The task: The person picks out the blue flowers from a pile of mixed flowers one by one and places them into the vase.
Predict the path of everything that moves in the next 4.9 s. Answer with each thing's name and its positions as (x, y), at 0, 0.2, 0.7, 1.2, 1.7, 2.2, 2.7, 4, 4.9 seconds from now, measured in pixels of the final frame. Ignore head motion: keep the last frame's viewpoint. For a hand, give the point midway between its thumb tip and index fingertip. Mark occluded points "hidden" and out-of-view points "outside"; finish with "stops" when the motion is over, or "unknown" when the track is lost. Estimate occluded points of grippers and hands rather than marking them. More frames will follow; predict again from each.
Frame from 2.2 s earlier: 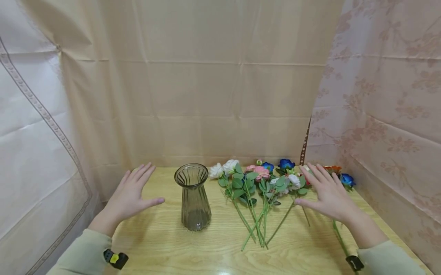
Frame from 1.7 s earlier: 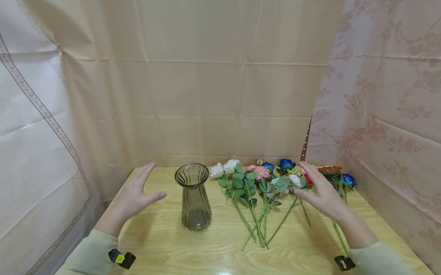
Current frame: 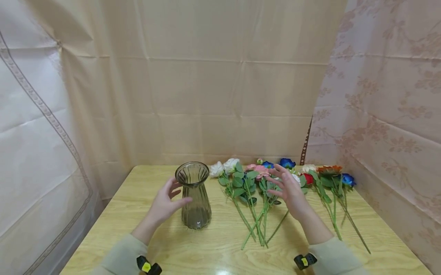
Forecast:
right hand: (278, 169) (274, 170) (259, 173) (254, 174) (246, 176) (249, 172) (252, 164) (256, 169) (252, 192)

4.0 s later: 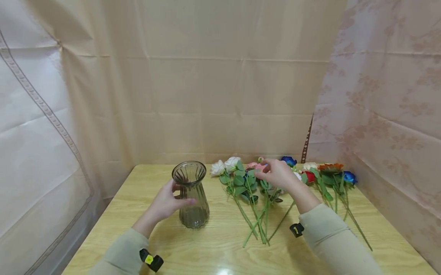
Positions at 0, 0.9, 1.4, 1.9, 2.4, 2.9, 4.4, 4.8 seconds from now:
white artificial flower: (244, 183) (244, 183) (244, 183) (244, 183) (245, 182) (245, 172) (230, 186) (225, 191)
right hand: (257, 167) (253, 191) (252, 199) (253, 201) (253, 199) (252, 190) (236, 201) (233, 208)

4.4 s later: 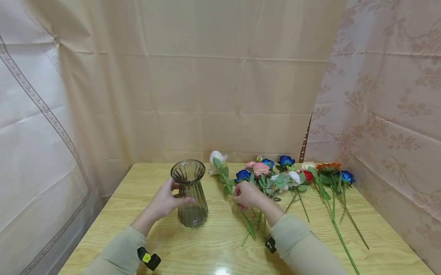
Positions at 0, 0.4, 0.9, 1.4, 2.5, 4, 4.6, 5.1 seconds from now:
white artificial flower: (229, 185) (224, 190) (221, 196) stops
right hand: (235, 200) (232, 207) (230, 214) (234, 198) (259, 179) (271, 198) (269, 211) (267, 215)

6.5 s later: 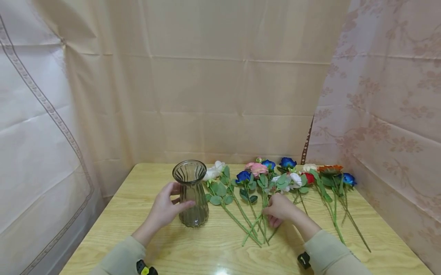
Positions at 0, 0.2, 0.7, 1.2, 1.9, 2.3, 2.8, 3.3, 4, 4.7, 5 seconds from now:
pink artificial flower: (263, 188) (262, 187) (263, 184) (265, 181) (266, 175) (257, 173) (242, 176) (232, 185) (226, 193) stops
right hand: (266, 214) (267, 212) (268, 205) (270, 201) (273, 195) (264, 193) (250, 198) (243, 206) (239, 218) (240, 210) (244, 197)

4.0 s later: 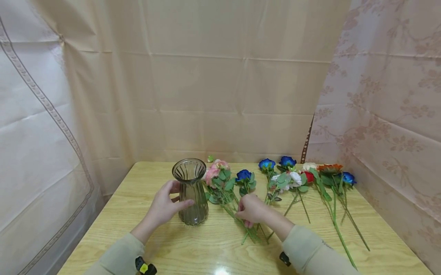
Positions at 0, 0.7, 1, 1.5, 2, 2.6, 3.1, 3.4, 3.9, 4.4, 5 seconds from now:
right hand: (238, 217) (239, 209) (244, 196) (258, 175) (273, 173) (273, 193) (267, 205) stops

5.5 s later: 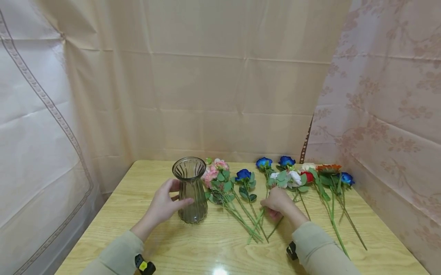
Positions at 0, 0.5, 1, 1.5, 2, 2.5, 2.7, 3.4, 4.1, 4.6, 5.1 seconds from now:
pale lilac-white artificial flower: (277, 188) (275, 185) (277, 175) (280, 168) (274, 165) (258, 165) (248, 167) (235, 178) (226, 186) stops
right hand: (266, 206) (268, 199) (272, 192) (277, 184) (273, 183) (261, 184) (254, 186) (243, 195) (237, 206) (237, 204) (238, 191)

